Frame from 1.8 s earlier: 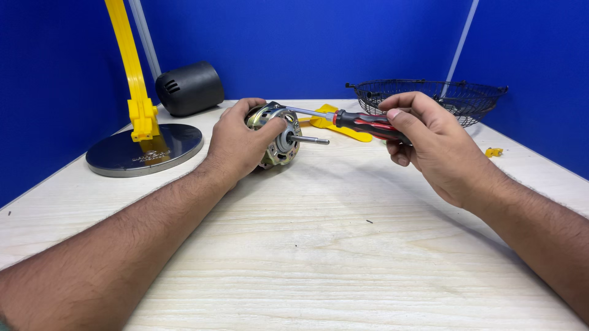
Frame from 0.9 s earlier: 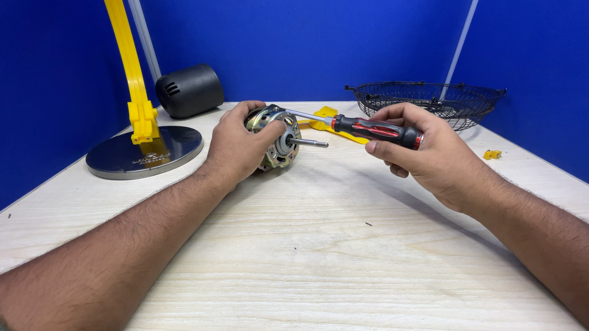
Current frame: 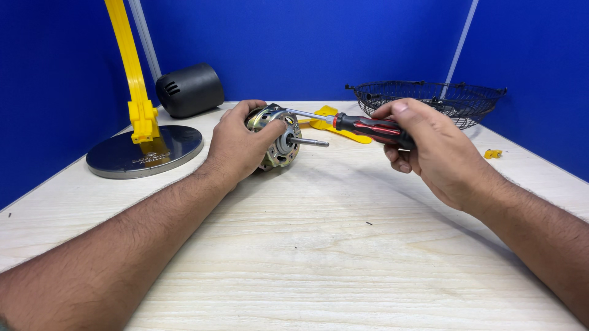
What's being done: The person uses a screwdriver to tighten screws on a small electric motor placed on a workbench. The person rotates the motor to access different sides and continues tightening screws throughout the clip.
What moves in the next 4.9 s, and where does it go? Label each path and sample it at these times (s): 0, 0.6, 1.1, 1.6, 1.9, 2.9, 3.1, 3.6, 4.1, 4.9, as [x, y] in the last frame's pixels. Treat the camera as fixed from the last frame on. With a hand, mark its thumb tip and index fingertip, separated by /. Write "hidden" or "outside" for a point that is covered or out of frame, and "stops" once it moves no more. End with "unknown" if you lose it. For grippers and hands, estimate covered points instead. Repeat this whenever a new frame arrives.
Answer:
red and black screwdriver: [351, 124] [350, 124] [351, 123] [350, 126] [351, 125] [350, 130] [363, 112] [364, 122] stops
right hand: [393, 102]/[368, 120] [378, 131]/[373, 120] [376, 137]/[378, 115] [388, 115]/[374, 115] [372, 139]/[377, 116] [371, 146]/[367, 129] [388, 122]/[385, 110] [388, 121]/[384, 117] stops

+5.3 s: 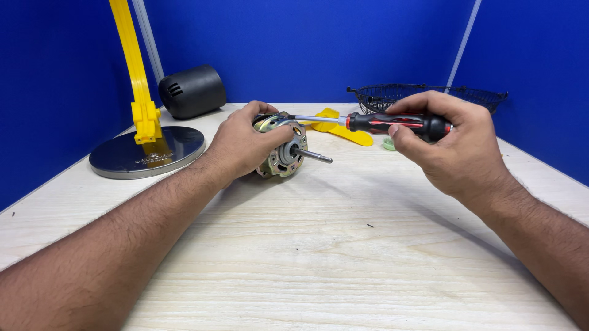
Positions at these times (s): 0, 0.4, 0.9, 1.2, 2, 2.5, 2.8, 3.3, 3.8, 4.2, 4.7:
red and black screwdriver: [368, 123] [366, 126] [368, 124] [366, 126] [364, 128] [365, 127] [365, 128] [366, 127] [359, 133] stops
right hand: [394, 131]/[392, 117] [390, 135]/[388, 119] [391, 135]/[391, 118] [389, 143]/[389, 123] [387, 143]/[387, 123] [388, 142]/[389, 123] [387, 143]/[388, 124] [388, 141]/[388, 122] [379, 153]/[383, 131] [385, 130]/[384, 132] [376, 149]/[375, 132]

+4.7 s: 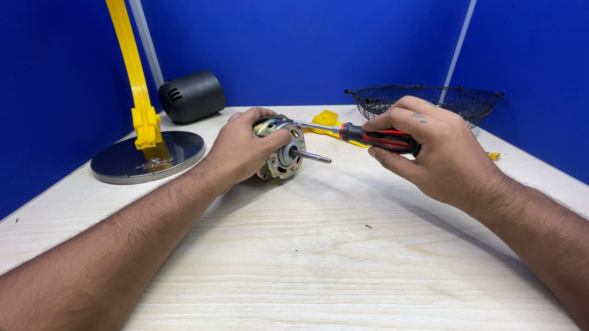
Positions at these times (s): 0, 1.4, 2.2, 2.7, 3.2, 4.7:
small metal electric motor: [278, 148] [284, 146] [285, 140] [287, 139] [291, 140] [307, 157]
red and black screwdriver: [357, 134] [369, 124] [372, 119] [373, 128] [384, 110] [373, 141]
left hand: [289, 137]/[273, 122] [298, 160]/[282, 104] [300, 160]/[278, 96] [301, 159]/[278, 96] [306, 159]/[283, 97] [320, 143]/[295, 129]
right hand: [374, 151]/[372, 134] [371, 141]/[378, 128] [382, 139]/[384, 119] [383, 147]/[382, 128] [392, 130]/[396, 126] [364, 170]/[373, 169]

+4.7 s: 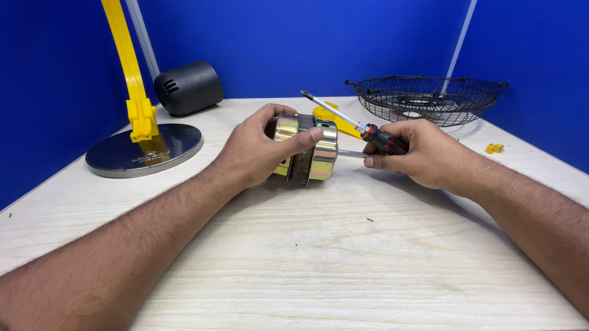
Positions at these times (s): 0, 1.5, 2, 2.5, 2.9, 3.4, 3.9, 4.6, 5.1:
small metal electric motor: [304, 149] [303, 155] [311, 149] [278, 134] stops
red and black screwdriver: [370, 133] [379, 115] [365, 125] [349, 141] [346, 140] [352, 117] [350, 120] [345, 141] [350, 127]
left hand: [316, 135]/[292, 120] [306, 150]/[286, 132] [322, 162]/[291, 122] [292, 137]/[249, 113] [298, 136]/[256, 121] stops
right hand: [361, 162]/[370, 161] [368, 138]/[374, 150] [361, 151]/[365, 149] [360, 159]/[365, 142] [363, 161]/[357, 136] [367, 140]/[365, 114] [364, 141]/[364, 114] [357, 158]/[351, 133] [365, 147]/[363, 123]

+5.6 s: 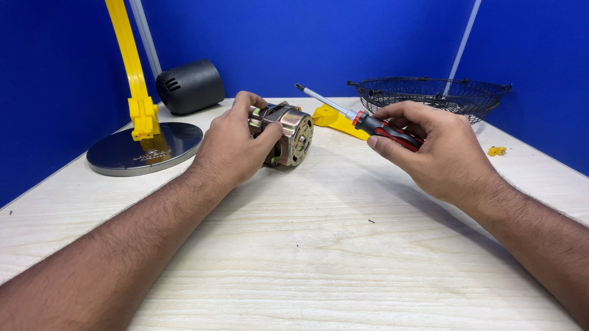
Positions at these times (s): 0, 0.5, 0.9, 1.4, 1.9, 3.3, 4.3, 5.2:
red and black screwdriver: [364, 121] [373, 119] [329, 108] [311, 104] [319, 99] [328, 118] [385, 127] [373, 134]
left hand: [275, 125]/[259, 106] [259, 116]/[254, 110] [275, 119]/[275, 119] [281, 126]/[276, 123] [274, 115]/[264, 107] [283, 105]/[293, 110] [276, 104]/[286, 112] [277, 104]/[286, 113]
right hand: [375, 144]/[379, 122] [380, 133]/[381, 134] [319, 137]/[323, 136] [308, 128]/[314, 130] [315, 125]/[319, 129] [320, 127]/[321, 141] [398, 151]/[399, 129] [380, 154]/[385, 135]

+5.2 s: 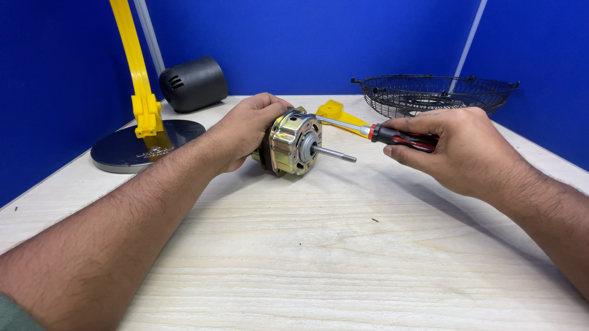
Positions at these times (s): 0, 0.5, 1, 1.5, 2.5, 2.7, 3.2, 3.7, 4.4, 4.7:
small metal electric motor: [289, 141] [289, 141] [289, 141] [289, 142] [288, 144] [289, 145] [289, 145] [290, 145] [298, 146] [302, 145]
red and black screwdriver: [379, 133] [380, 132] [380, 130] [378, 134] [372, 133] [371, 132] [374, 131] [378, 126] [362, 139] [365, 129]
left hand: [283, 104]/[292, 113] [284, 105]/[293, 113] [284, 106]/[292, 114] [288, 95]/[287, 116] [288, 108]/[291, 119] [289, 109]/[292, 121] [288, 109]/[291, 120] [289, 109]/[292, 119] [295, 103]/[302, 123] [285, 100]/[292, 112]
right hand: [386, 153]/[391, 134] [395, 141]/[400, 131] [394, 139]/[398, 131] [392, 144]/[395, 136] [387, 129]/[384, 138] [379, 135]/[384, 131] [384, 127]/[392, 129] [374, 141]/[386, 116] [352, 150]/[364, 146] [332, 148]/[358, 124]

